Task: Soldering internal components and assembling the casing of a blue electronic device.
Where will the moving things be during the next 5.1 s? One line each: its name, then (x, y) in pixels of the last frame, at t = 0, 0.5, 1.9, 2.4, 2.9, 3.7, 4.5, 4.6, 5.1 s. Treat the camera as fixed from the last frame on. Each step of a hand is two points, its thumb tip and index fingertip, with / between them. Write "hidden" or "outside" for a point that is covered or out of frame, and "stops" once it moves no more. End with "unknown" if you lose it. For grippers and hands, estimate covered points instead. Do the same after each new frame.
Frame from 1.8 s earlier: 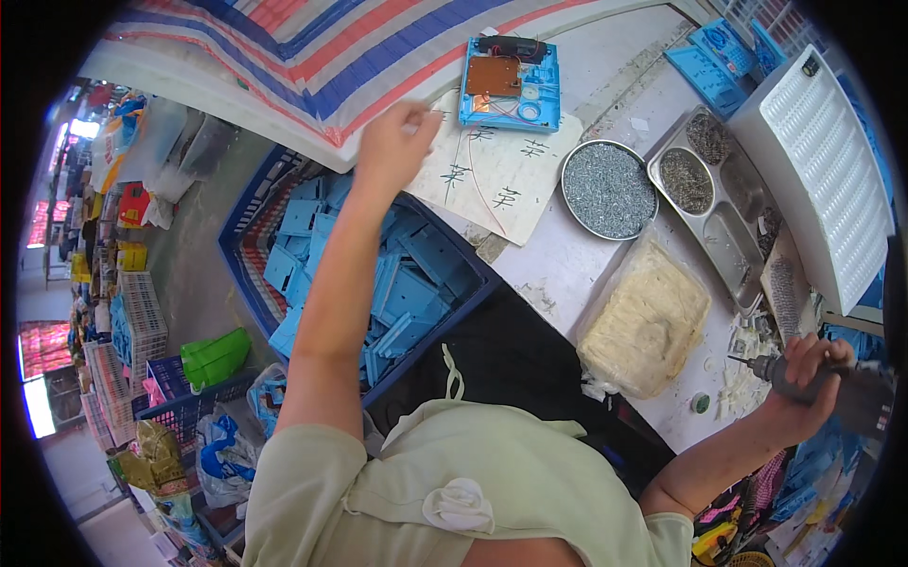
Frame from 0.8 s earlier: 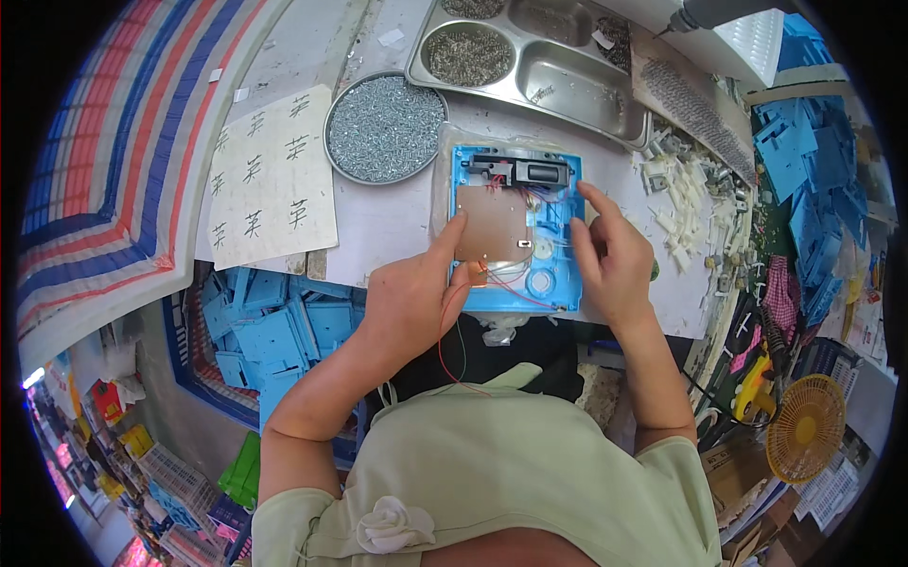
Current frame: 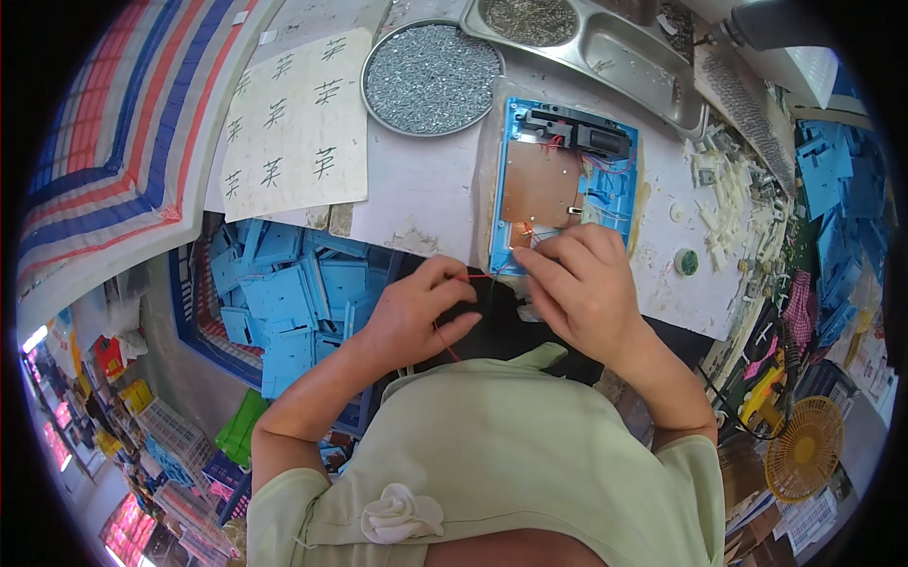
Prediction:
white plastic latch with pin: hidden hidden hidden hidden hidden (725, 227) (691, 233) (669, 248) (626, 309)
left hand: (472, 316)/(471, 296) (491, 357)/(489, 342) (491, 291)/(503, 277) (480, 282)/(496, 264) (479, 282)/(493, 264) (533, 87)/(541, 71) (630, 151)/(632, 147) (599, 199)/(610, 194) (589, 281)/(599, 269)
right hand: (536, 285)/(525, 256) (502, 280)/(511, 261) unknown

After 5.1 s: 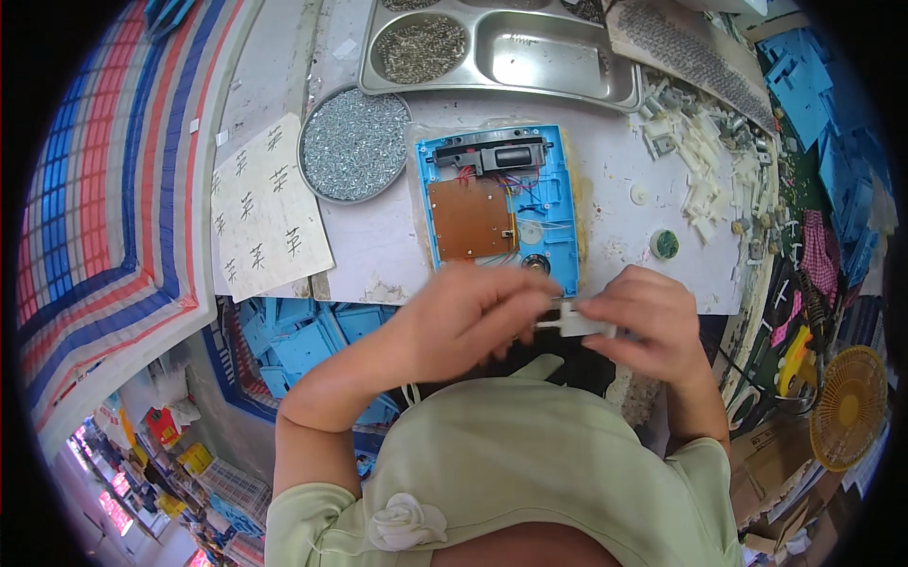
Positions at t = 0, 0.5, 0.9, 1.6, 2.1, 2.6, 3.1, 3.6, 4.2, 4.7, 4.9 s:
white plastic latch with pin: (582, 319) (605, 253) (542, 230) (533, 228) (548, 232) stops
small grey motor: hidden hidden hidden hidden (655, 152) (665, 191) (699, 208) (711, 228) (671, 243) (587, 280) (576, 274)
left hand: (536, 300)/(547, 284) (528, 219)/(531, 209) (502, 224)/(503, 213) (506, 223)/(503, 215) (541, 236)/(540, 204) (651, 206)/(657, 183) (627, 52)/(618, 43) (623, 22)/(609, 10) (579, 289)/(593, 268) (558, 300)/(558, 267) (554, 302)/(554, 265)
right hand: (588, 336)/(585, 301) (614, 275)/(625, 245) (575, 248)/(565, 221) (555, 247)/(548, 224) (667, 164)/(665, 145) (658, 216)/(668, 176) (700, 221)/(696, 188) (702, 248)/(711, 209) (677, 258)/(672, 226) (593, 309)/(583, 251) (582, 301)/(570, 248)

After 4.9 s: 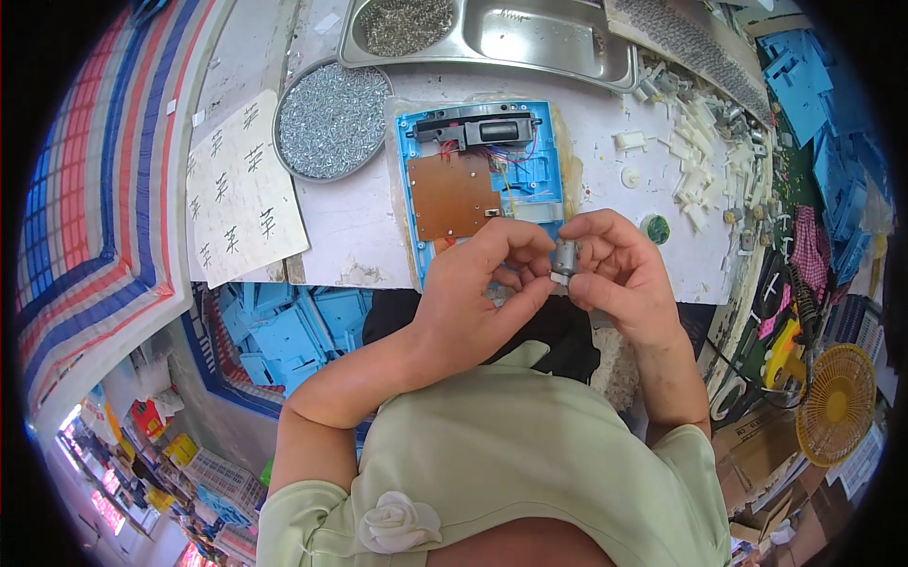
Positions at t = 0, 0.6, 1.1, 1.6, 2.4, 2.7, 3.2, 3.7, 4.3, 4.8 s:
small grey motor: (565, 258) (571, 259) (564, 286) (551, 285) (570, 168) (568, 168) (543, 170) hidden hidden hidden
left hand: (541, 287)/(541, 248) (546, 291)/(543, 254) (532, 289)/(533, 273) (522, 292)/(519, 282) (490, 181)/(503, 156) (489, 187)/(507, 170) (454, 223)/(458, 209) (460, 232)/(464, 212) (442, 202)/(437, 163) (506, 178)/(518, 160)
right hand: (570, 287)/(559, 230) (573, 288)/(570, 234) (561, 298)/(579, 276) (558, 300)/(575, 280) (572, 187)/(581, 158) (564, 187)/(571, 157) (548, 188)/(550, 160) (487, 187)/(482, 169) (518, 176)/(516, 164) (541, 194)/(538, 177)

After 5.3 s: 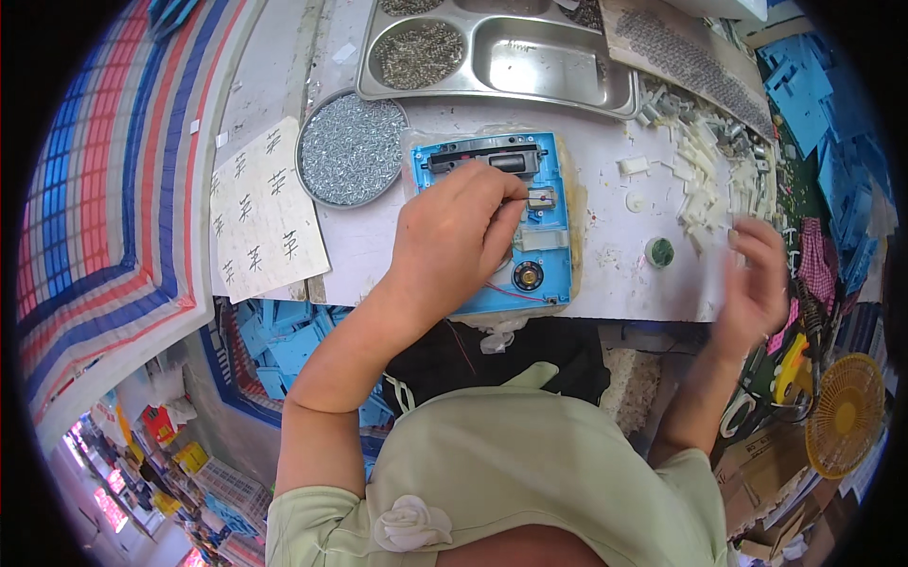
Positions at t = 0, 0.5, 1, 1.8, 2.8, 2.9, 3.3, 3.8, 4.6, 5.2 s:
black soldering iron: (814, 319) (807, 343) (782, 405) (637, 216) (611, 197) (608, 200) (663, 276) (639, 291) stops
left hand: (513, 204)/(515, 193) (525, 211)/(526, 200) (528, 202)/(525, 192) (528, 206)/(528, 195) (528, 218)/(532, 203) (531, 219)/(533, 206) (525, 216)/(531, 205) stops
right hand: (719, 256)/(730, 246) (813, 349)/(806, 342) (784, 394)/(790, 383) (588, 241)/(611, 185) (560, 211)/(579, 155) (561, 216)/(579, 164) (639, 281)/(656, 258) (613, 303)/(628, 278) stops

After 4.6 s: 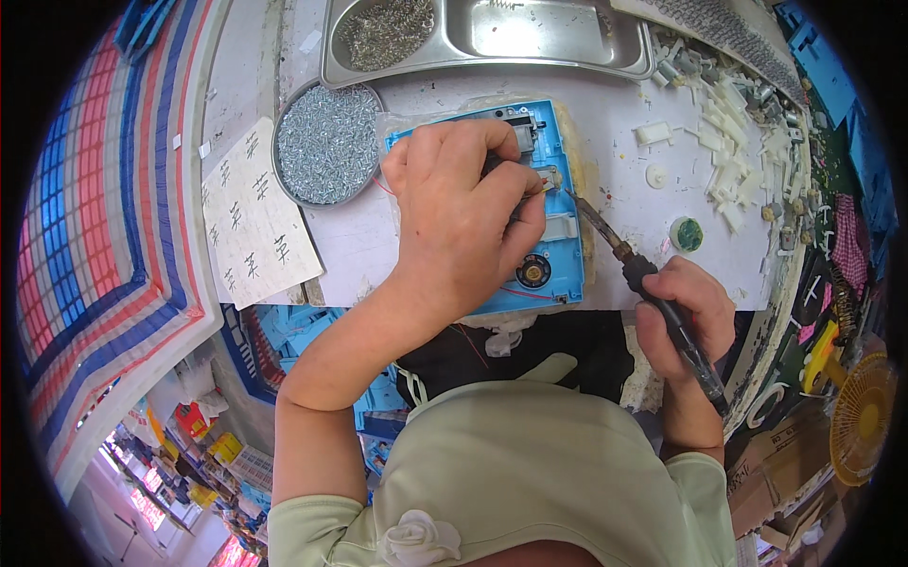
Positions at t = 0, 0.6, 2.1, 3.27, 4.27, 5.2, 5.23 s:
black soldering iron: (661, 303) (662, 302) (655, 282) (674, 280) (683, 282) (582, 174) (574, 164)
left hand: (524, 200)/(528, 185) (524, 202)/(528, 187) (527, 184)/(531, 171) (528, 186)/(532, 173) (478, 202)/(465, 179) (490, 186)/(483, 176) (489, 186)/(483, 175)
right hand: (635, 301)/(650, 277) (636, 300)/(651, 276) (627, 276)/(642, 253) (646, 277)/(662, 247) (655, 274)/(676, 249) (539, 205)/(539, 124) (532, 196)/(531, 113)

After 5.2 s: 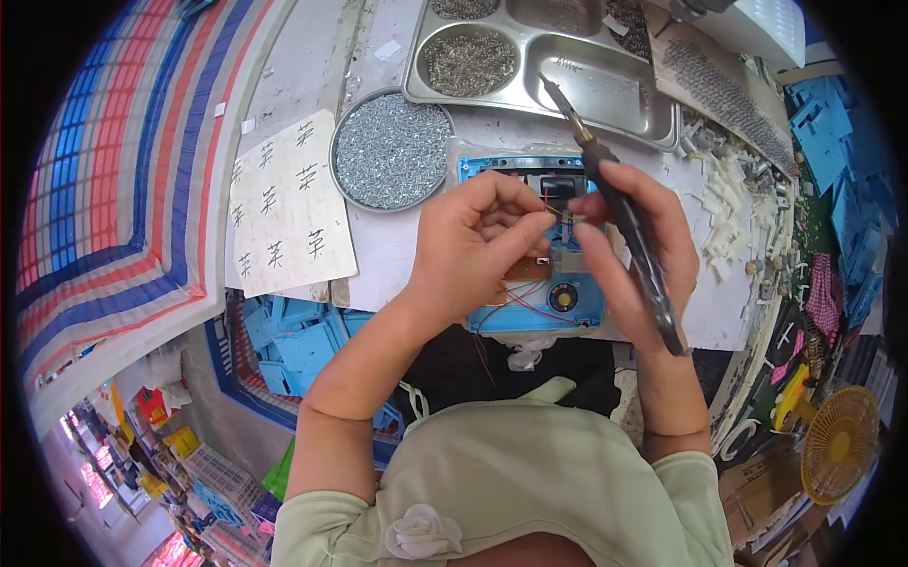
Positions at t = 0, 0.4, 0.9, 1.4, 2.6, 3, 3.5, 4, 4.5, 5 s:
black soldering iron: (620, 213) (606, 185) (590, 189) (593, 195) (656, 270) (637, 295) (630, 295) (640, 299) (652, 280) (644, 269)
left hand: (541, 219)/(537, 209) (540, 222)/(536, 213) (537, 213)/(531, 202) (531, 211)/(534, 196) (531, 207)/(514, 203) (527, 205)/(513, 202) (528, 205)/(513, 202) (528, 206)/(512, 205) stops
right hand: (581, 233)/(597, 168) (562, 200)/(578, 133) (552, 207)/(562, 147) (562, 202)/(566, 148) (637, 276)/(655, 242) (618, 293)/(628, 270) (612, 292)/(620, 270) (621, 297)/(626, 279) (641, 287)/(643, 257) (630, 278)/(629, 244)

